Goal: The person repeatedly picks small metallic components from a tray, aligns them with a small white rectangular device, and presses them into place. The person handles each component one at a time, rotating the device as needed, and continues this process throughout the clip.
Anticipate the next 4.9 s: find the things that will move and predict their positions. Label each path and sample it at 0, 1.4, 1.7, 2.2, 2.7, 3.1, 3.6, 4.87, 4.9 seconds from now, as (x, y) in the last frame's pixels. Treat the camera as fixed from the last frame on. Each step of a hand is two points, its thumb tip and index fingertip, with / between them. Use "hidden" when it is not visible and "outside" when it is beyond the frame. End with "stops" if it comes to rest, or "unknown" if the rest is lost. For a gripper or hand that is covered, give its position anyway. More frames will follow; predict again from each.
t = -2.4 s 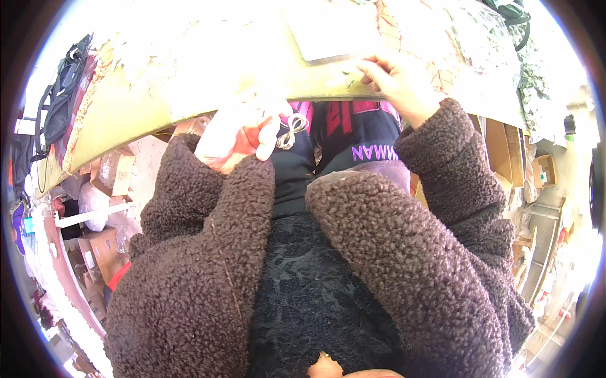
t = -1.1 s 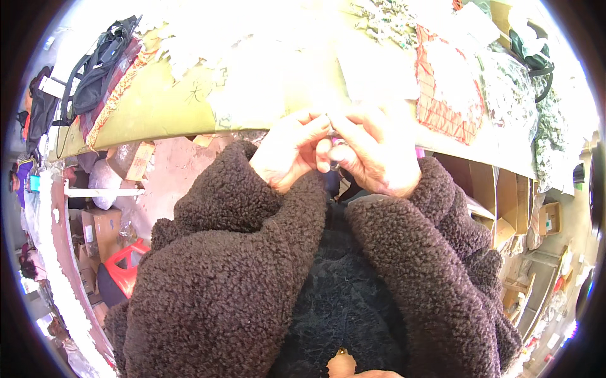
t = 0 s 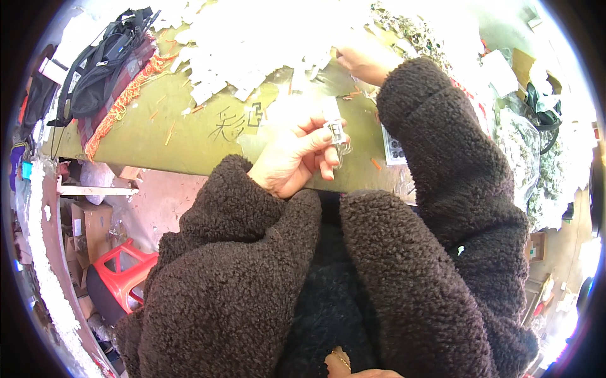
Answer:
small white rectangular device: (334, 130) (389, 220) (392, 236) (395, 217) (384, 215) (385, 213) (386, 213) (389, 232) (388, 232)
left hand: (329, 128)/(340, 125) (390, 215)/(395, 211) (392, 226)/(391, 223) (390, 216)/(395, 203) (385, 218)/(390, 209) (384, 210)/(389, 202) (386, 212)/(392, 201) (388, 224)/(387, 225) (388, 226)/(387, 226)
right hand: (336, 58)/(340, 53) (408, 217)/(411, 191) (402, 234)/(407, 225) (408, 226)/(406, 209) (384, 232)/(384, 219) (431, 187)/(438, 174) (421, 204)/(426, 197) (396, 241)/(398, 235) (395, 242)/(397, 235)

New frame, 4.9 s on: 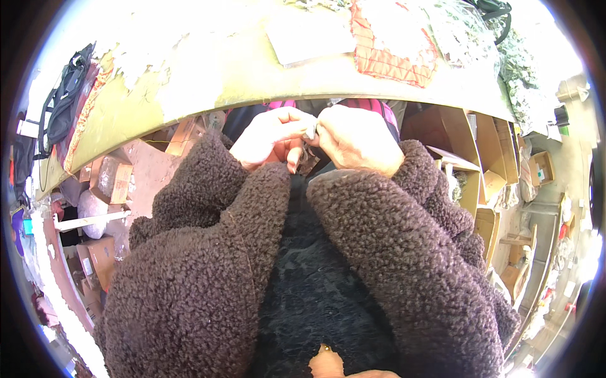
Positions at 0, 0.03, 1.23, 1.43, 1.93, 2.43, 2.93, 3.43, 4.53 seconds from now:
small white rectangular device: hidden hidden hidden hidden hidden (242, 25) (258, 3) (257, 6) (303, 70)
small green circuit board with coiled wire: hidden hidden hidden hidden hidden hidden hidden outside (369, 50)
left hand: (305, 121)/(312, 127) (306, 123)/(312, 129) (211, 57)/(214, 55) (195, 45)/(193, 44) (247, 72)/(247, 60) (246, 21)/(257, 21) outside (261, 4)/(265, 4) (324, 71)/(326, 72)
right hand: (320, 136)/(324, 131) (320, 138)/(323, 132) (487, 33)/(497, 16) (466, 41)/(472, 25) (295, 85)/(288, 68) (309, 30)/(299, 9) outside outside (360, 60)/(355, 54)

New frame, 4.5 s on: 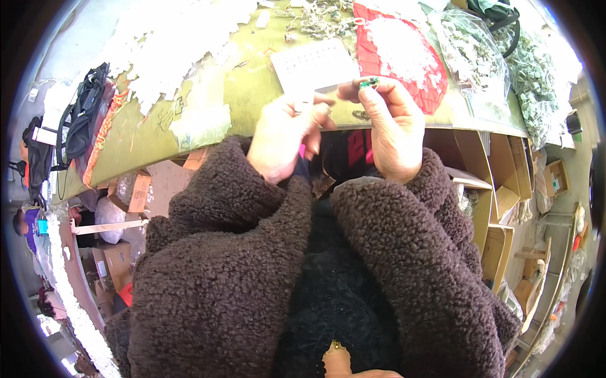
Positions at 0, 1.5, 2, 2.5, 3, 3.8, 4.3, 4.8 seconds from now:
small white rectangular device: (305, 106) (298, 123) (307, 130) (309, 136) (304, 130) (305, 129) (277, 110) (280, 112)
small green circuit board with coiled wire: (367, 84) (309, 122) (312, 127) (310, 135) (307, 132) hidden hidden hidden
left hand: (325, 107)/(328, 106) (310, 130)/(328, 120) (302, 136)/(310, 122) (302, 140)/(306, 128) (298, 123)/(309, 131) (296, 126)/(307, 129) (263, 108)/(282, 104) (272, 113)/(291, 104)
right hand: (359, 96)/(354, 89) (317, 123)/(317, 130) (323, 129)/(318, 128) (320, 144)/(313, 132) (315, 139)/(320, 130) (315, 137)/(315, 137) (339, 86)/(335, 77) (326, 80)/(325, 73)

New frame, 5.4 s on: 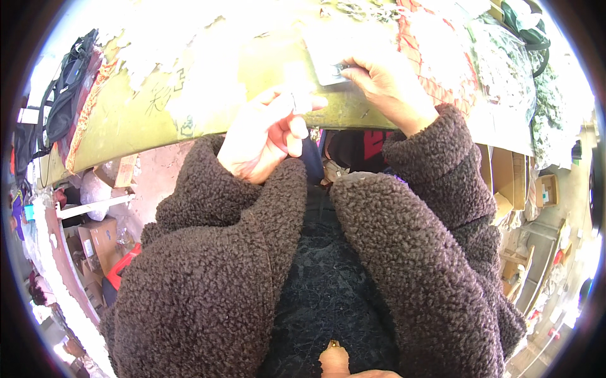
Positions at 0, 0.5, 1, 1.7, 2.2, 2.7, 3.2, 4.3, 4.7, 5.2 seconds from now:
small white rectangular device: (300, 100) (304, 104) (320, 131) (298, 118) (306, 121) (307, 135) (328, 157) (315, 133) (317, 134) (309, 141)
silver button battery: (341, 70) (331, 81) (329, 125) hidden hidden hidden hidden hidden hidden hidden
silver button battery: hidden hidden hidden hidden (325, 91) (305, 135) hidden hidden hidden hidden
left hand: (284, 90)/(305, 95) (290, 97)/(308, 97) (312, 125)/(326, 127) (289, 111)/(309, 114) (294, 116)/(312, 115) (298, 129)/(315, 131) (322, 148)/(332, 156) (311, 137)/(324, 131) (307, 130)/(321, 126) (296, 135)/(314, 133)
right hand: (349, 69)/(348, 59) (341, 86)/(340, 72) (335, 134)/(329, 122) (349, 76)/(349, 68) (334, 98)/(332, 88) (318, 141)/(310, 137) (334, 141)/(325, 122) (324, 150)/(319, 135) (346, 111)/(353, 91) (334, 128)/(330, 116)

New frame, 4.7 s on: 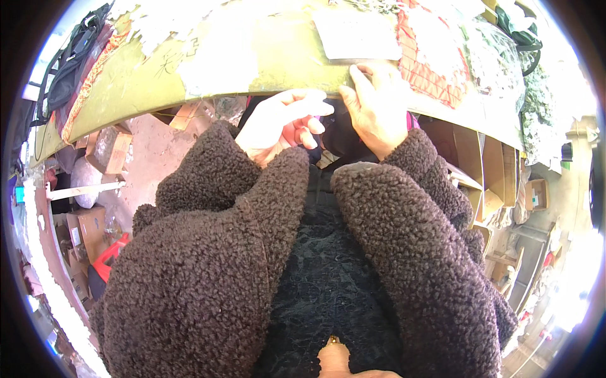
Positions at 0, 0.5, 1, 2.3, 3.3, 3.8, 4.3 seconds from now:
small white rectangular device: (320, 108) (313, 114) (321, 110) (394, 95) hidden hidden hidden
small circuit board with coiled wire: hidden hidden hidden hidden hidden (421, 19) (397, 52)
left hand: (312, 102)/(324, 102) (301, 106)/(317, 108) (315, 104)/(327, 112) (358, 87)/(359, 83) outside outside (392, 44)/(392, 37)
right hand: (348, 91)/(356, 72) (338, 103)/(334, 90) (340, 108)/(338, 111) (403, 103)/(408, 100) (408, 40)/(406, 20) (423, 42)/(421, 18) (397, 60)/(390, 48)

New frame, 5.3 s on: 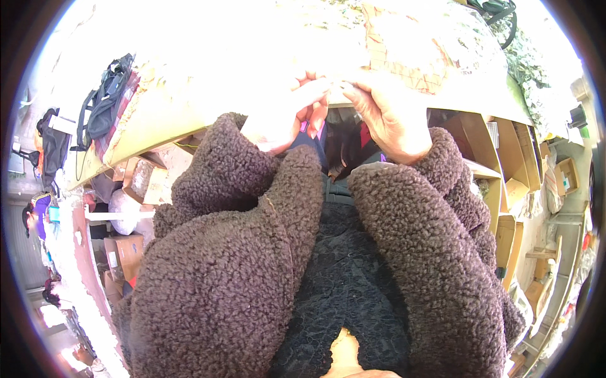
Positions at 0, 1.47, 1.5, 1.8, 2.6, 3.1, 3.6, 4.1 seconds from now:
small white rectangular device: (329, 85) (321, 110) (320, 109) (329, 105) (337, 106) (337, 106) (343, 109) (350, 108)
small circuit board with coiled wire: (341, 85) (337, 113) (336, 112) (340, 110) (346, 121) (345, 119) (352, 109) (355, 106)
left hand: (324, 81)/(332, 95) (319, 111)/(329, 112) (318, 111)/(328, 112) (324, 105)/(336, 107) (335, 112)/(332, 109) (336, 106)/(338, 103) (342, 114)/(344, 117) (351, 113)/(350, 111)
right hand: (351, 94)/(350, 79) (351, 105)/(353, 94) (351, 103)/(354, 90) (348, 123)/(351, 107) (346, 124)/(346, 111) (357, 116)/(346, 114) (363, 103)/(355, 105) (364, 106)/(357, 102)

